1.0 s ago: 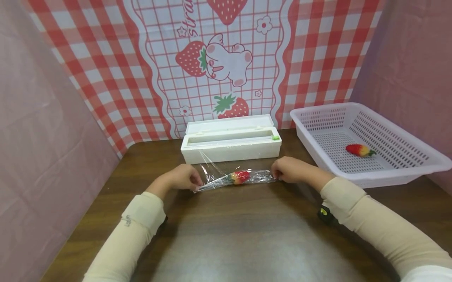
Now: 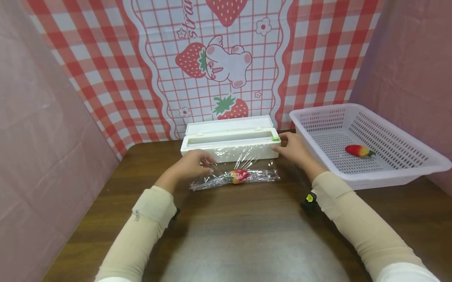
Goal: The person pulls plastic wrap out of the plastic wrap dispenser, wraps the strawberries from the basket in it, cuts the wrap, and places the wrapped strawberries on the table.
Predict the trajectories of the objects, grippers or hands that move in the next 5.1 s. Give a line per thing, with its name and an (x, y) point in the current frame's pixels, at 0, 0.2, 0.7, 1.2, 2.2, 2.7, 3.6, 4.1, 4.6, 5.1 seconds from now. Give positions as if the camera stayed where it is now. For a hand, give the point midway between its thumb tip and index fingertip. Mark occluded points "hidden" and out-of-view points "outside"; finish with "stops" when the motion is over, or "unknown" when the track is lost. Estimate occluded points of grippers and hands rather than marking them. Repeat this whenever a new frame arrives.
left hand: (219, 167) (231, 160) (256, 145) (277, 140) (274, 140) (272, 141) (265, 141) (263, 141) (260, 142) (258, 142)

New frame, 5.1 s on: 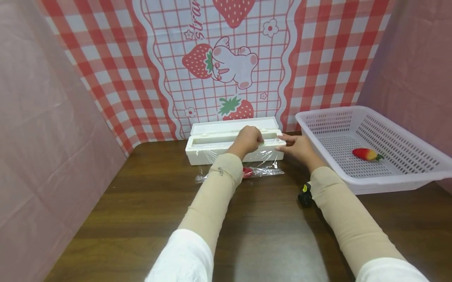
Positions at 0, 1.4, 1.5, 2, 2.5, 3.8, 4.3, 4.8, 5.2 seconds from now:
left hand: (263, 143) (251, 143) (250, 143) (245, 144) (241, 145) (234, 145) (230, 145) (226, 145) (224, 146)

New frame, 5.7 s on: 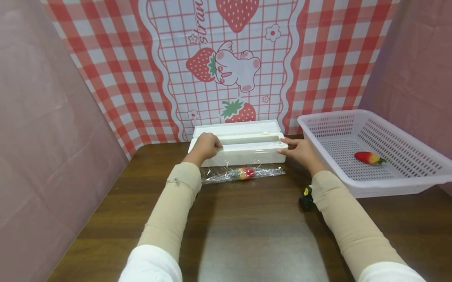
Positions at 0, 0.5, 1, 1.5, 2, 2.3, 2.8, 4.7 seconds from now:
left hand: (224, 148) (221, 149) (217, 150) (216, 150) (214, 150) stops

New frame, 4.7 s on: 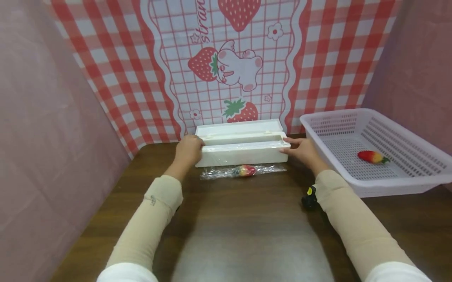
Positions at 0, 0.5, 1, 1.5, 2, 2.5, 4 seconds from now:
red and yellow strawberry: (246, 171) (251, 171) (251, 178) (255, 188) (257, 190) (256, 187) (250, 183)
clear plastic wrap sheet: (243, 170) (255, 169) (254, 176) (257, 183) (254, 184) (255, 184) (250, 182)
right hand: (285, 143) (285, 144) (290, 146) (278, 148) (264, 187) (263, 185) (259, 181)

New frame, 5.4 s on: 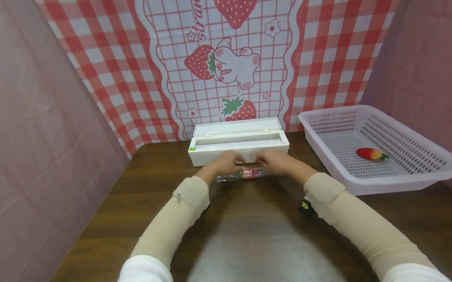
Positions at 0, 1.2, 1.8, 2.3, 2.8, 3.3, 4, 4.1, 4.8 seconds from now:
red and yellow strawberry: (250, 173) (251, 169) (256, 160) (259, 155) (259, 158) (255, 162) (260, 158) (259, 159) (254, 162)
clear plastic wrap sheet: (246, 174) (253, 169) (258, 160) (260, 155) (260, 158) (257, 162) (252, 157) (252, 158) (251, 162)
left hand: (249, 166) (254, 172) (260, 164) (264, 156) (265, 159) (262, 162) (239, 159) (238, 159) (245, 156)
right hand: (262, 164) (270, 168) (272, 161) (266, 158) (265, 160) (264, 160) (269, 157) (268, 157) (266, 160)

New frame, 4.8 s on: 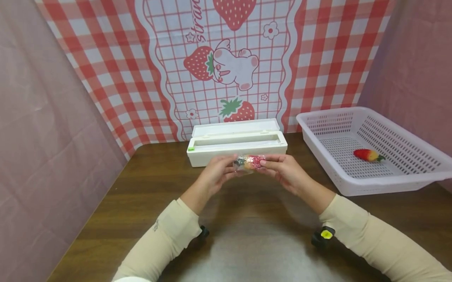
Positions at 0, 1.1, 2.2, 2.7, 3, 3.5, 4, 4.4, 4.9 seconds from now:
red and yellow strawberry: (253, 163) (251, 169) (252, 165) (250, 167) (252, 167) (252, 169) (252, 171) (250, 171) (242, 171)
clear plastic wrap sheet: (250, 163) (250, 169) (250, 165) (249, 167) (250, 167) (250, 169) (250, 170) (248, 171) (242, 171)
left hand: (243, 157) (248, 162) (253, 165) (255, 167) (253, 164) (252, 168) (248, 168) (249, 173) (239, 173)
right hand: (264, 161) (263, 166) (266, 162) (264, 164) (264, 165) (264, 166) (264, 168) (263, 167) (266, 172)

